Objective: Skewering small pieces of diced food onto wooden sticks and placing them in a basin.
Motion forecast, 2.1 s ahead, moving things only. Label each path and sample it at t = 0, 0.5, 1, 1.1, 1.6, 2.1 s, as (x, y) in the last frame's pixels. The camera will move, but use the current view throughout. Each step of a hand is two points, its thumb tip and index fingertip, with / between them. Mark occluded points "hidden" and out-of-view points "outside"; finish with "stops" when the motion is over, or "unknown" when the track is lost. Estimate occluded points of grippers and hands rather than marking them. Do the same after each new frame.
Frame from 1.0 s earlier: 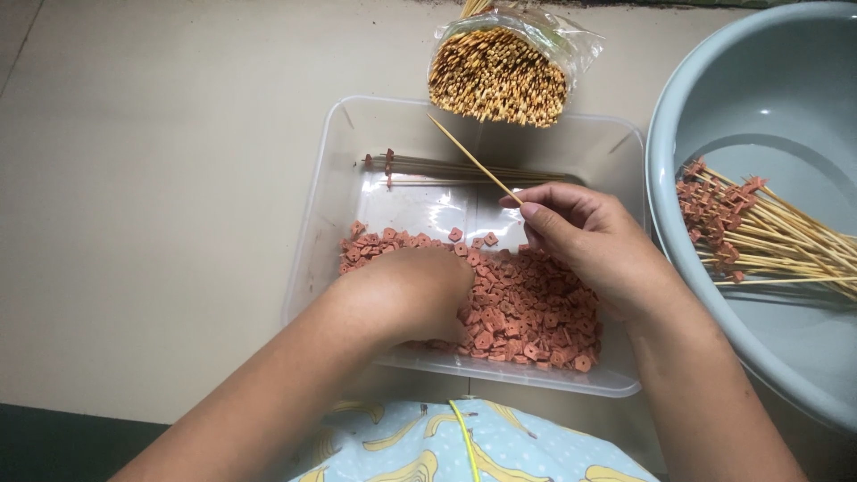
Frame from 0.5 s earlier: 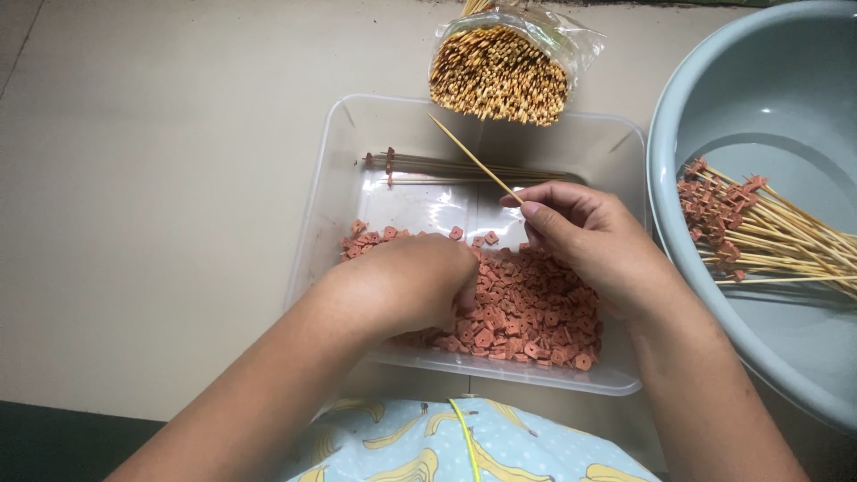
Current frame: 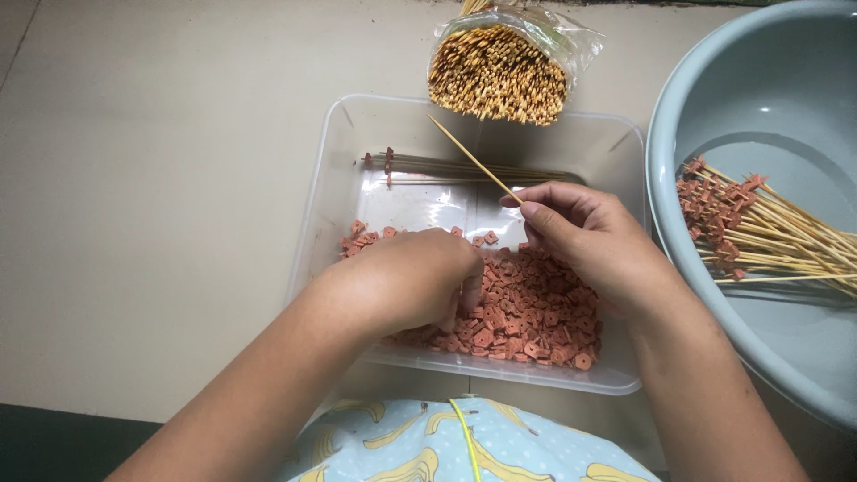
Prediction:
small pink diced food piece: hidden hidden (430, 128) (427, 128) (431, 133) (443, 141)
left hand: (428, 321)/(464, 317) (484, 224)/(497, 219) (433, 134)/(436, 118) (429, 130)/(425, 111) (433, 142)/(422, 113) (446, 149)/(443, 132)

